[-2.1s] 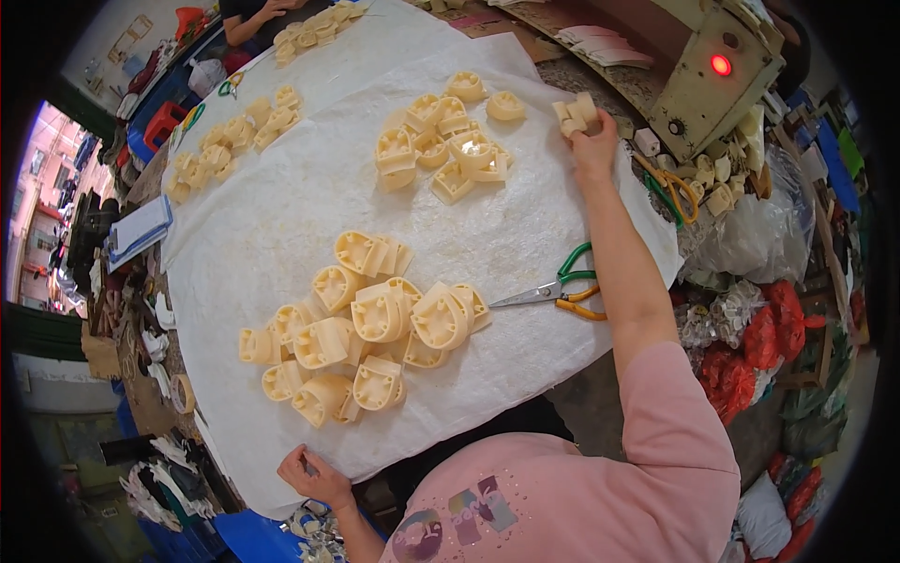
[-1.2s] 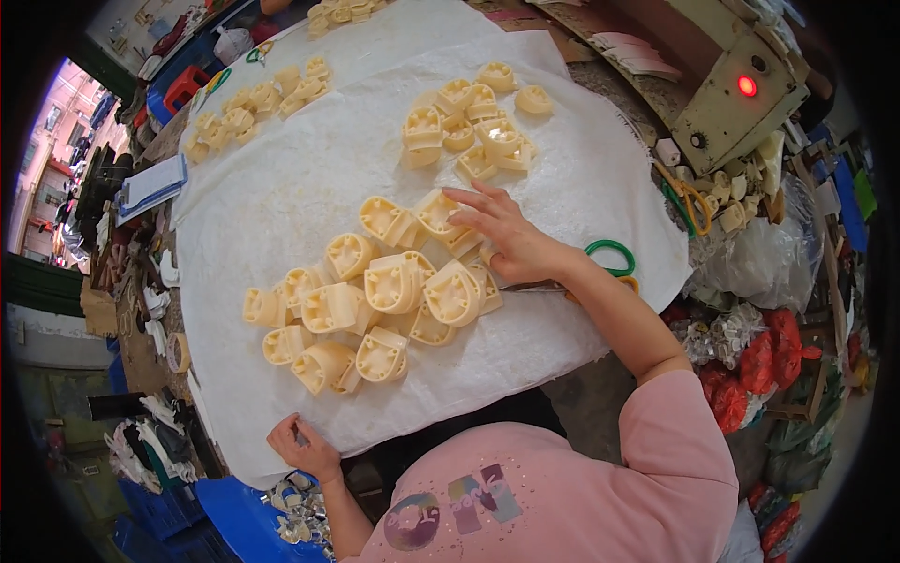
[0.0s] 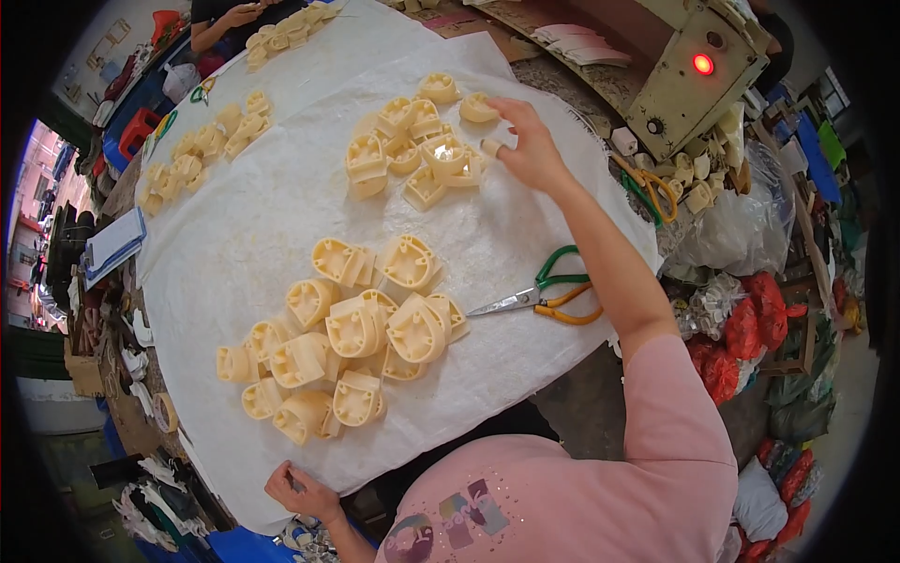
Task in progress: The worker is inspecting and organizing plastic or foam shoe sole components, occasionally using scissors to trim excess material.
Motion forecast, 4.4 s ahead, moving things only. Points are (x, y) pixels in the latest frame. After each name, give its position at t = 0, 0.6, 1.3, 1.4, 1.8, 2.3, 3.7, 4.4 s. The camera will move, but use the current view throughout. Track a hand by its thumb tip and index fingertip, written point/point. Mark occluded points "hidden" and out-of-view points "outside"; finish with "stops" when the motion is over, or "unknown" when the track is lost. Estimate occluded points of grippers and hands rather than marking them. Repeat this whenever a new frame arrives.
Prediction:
cream plastic heel piece: (478, 108) (480, 105) (512, 76) (518, 68) (330, 217) (289, 307) stops
nested cream plastic heels: (453, 159) (453, 159) (453, 159) (453, 159) (453, 159) (453, 159) (491, 139) (235, 376)
left hand: (291, 470)/(288, 466) (294, 475)/(289, 470) (297, 472)/(292, 466) (297, 472)/(292, 467) (297, 469)/(292, 464) (296, 468)/(292, 462) (298, 468)/(292, 461) (287, 469)/(252, 462)
right hand: (495, 152)/(479, 106) (486, 116)/(478, 80) (511, 77)/(519, 62) (520, 74)/(531, 63) (342, 229)/(309, 175) (328, 312)/(280, 287) (498, 125)/(496, 100) (297, 350)/(249, 265)

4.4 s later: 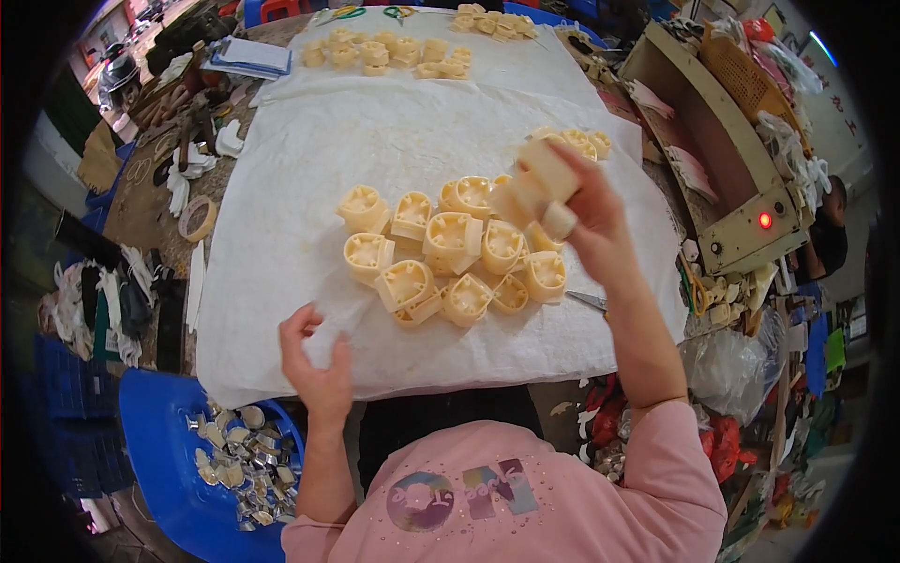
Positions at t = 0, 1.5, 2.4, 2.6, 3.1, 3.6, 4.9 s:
nested cream plastic heels: (534, 180) (398, 203) (421, 185) (426, 148) (512, 187) (505, 245) (505, 246)
cream plastic heel piece: (570, 196) (570, 196) (570, 196) (570, 196) (570, 196) (570, 196) (621, 192)
left hand: (336, 334)/(303, 305) (391, 268)/(377, 228) (385, 232)/(389, 199) (385, 237)/(387, 207) (389, 213)/(409, 186) (389, 230)/(413, 195) (310, 226)/(306, 214)
right hand: (534, 211)/(544, 142) (431, 204)/(417, 191) (438, 178)/(432, 175) (430, 160)/(437, 156) (512, 204)/(525, 158) (522, 273)/(507, 245) (613, 197)/(620, 187)

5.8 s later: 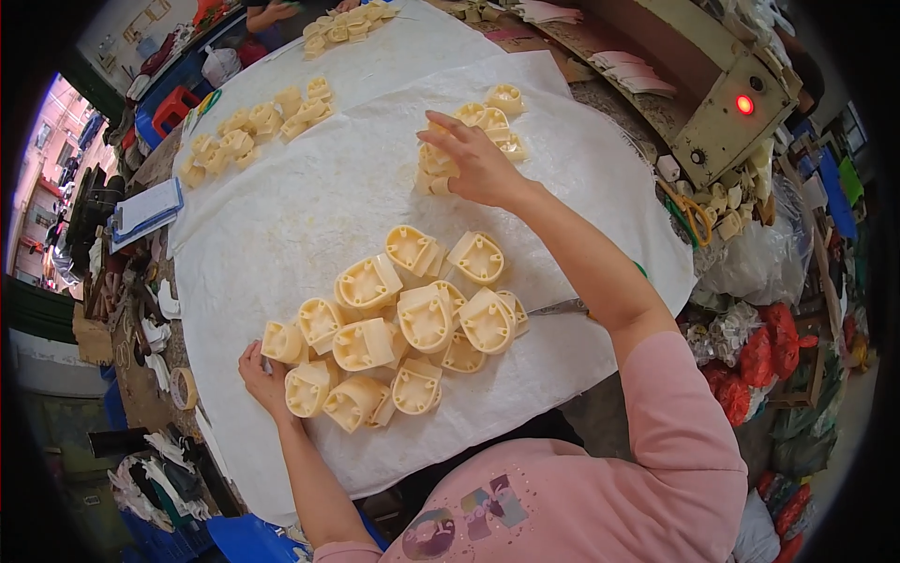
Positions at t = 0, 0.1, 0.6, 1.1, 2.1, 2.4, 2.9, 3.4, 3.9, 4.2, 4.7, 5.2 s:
cream plastic heel piece: (437, 152) (439, 147) (463, 132) (510, 113) (464, 192) (491, 155) (404, 240) (415, 246) (408, 243) stops
stack of cream plastic heels: (432, 173) (432, 173) (438, 157) (469, 126) (455, 215) (459, 206) stops
nested cream plastic heels: (510, 148) (510, 148) (510, 148) (510, 148) (510, 148) (510, 148) (510, 148) (510, 148) (494, 131) (472, 124) (509, 111) (480, 229)
right hand: (457, 173)/(422, 134) (455, 172)/(422, 131) (465, 161)/(464, 102) (498, 125)/(532, 87) (501, 206)/(440, 179) (488, 167)/(492, 121) (446, 258)/(387, 239) (452, 255)/(395, 245) (492, 144)/(482, 107) (479, 144)/(468, 111) (522, 110)/(526, 79) (491, 239)/(473, 201)

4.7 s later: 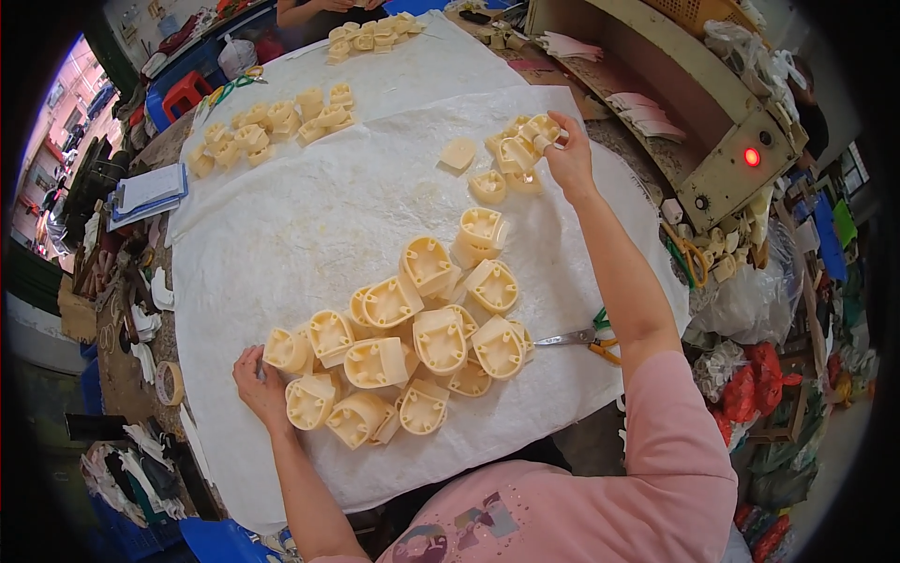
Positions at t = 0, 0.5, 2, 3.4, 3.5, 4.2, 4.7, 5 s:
nested cream plastic heels: (527, 142) (497, 258) (496, 281) stops
nested cream plastic heels: (522, 179) (522, 179) (519, 177) (483, 169) (481, 172) (554, 173) (539, 245) (534, 252)
right hand: (541, 143)/(548, 113) (506, 267)/(494, 229) (524, 177)/(532, 142) (485, 191)/(488, 147) (488, 194)/(480, 152) (538, 191)/(567, 143) (529, 269)/(541, 219) (532, 275)/(529, 232)

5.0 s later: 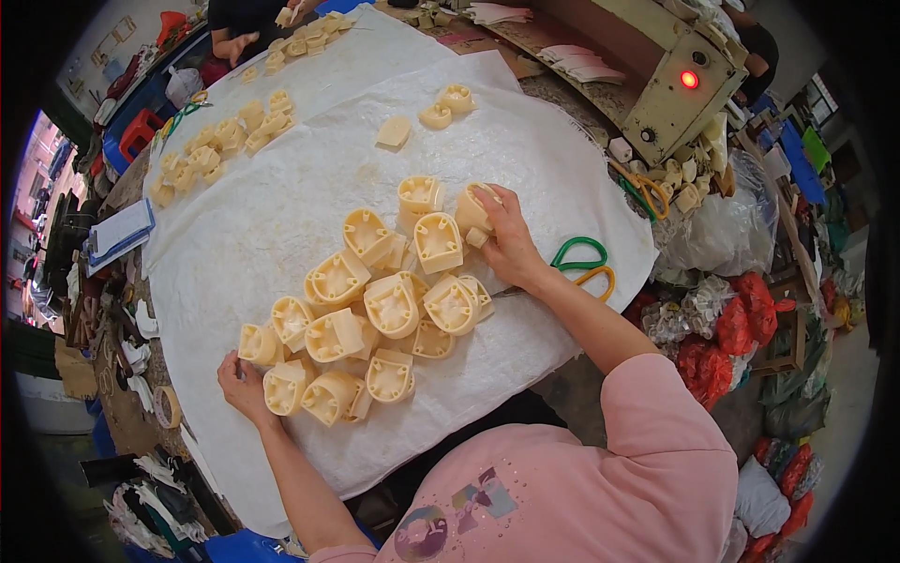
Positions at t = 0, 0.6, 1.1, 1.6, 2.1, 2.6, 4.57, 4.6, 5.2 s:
nested cream plastic heels: (477, 210) (474, 210) (477, 213) (529, 180) (478, 207) (515, 189) (474, 215) stops
right hand: (483, 235)/(470, 191) (475, 231)/(474, 191) (487, 244)/(473, 196) (520, 191)/(534, 168) (483, 235)/(477, 195) (507, 198)/(525, 170) (497, 249)/(469, 207) stops

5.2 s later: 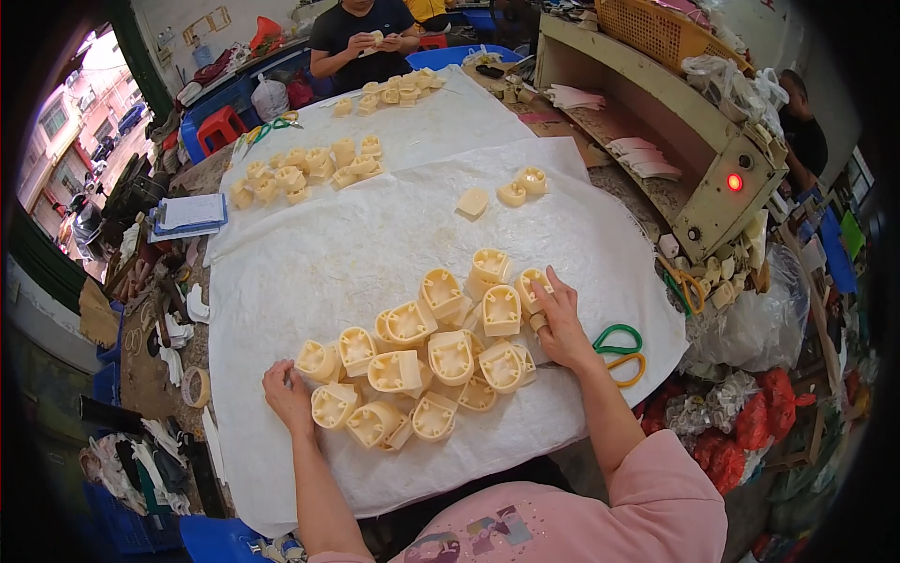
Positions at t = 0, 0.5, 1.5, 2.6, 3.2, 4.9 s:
cream plastic heel piece: (532, 182) (532, 182) (532, 182) (531, 180) (507, 181) (589, 319)
right hand: (546, 326)/(530, 284) (545, 323)/(533, 283) (556, 311)/(555, 264) (538, 196)/(532, 166) (514, 201)/(510, 165) (581, 336)/(600, 301)

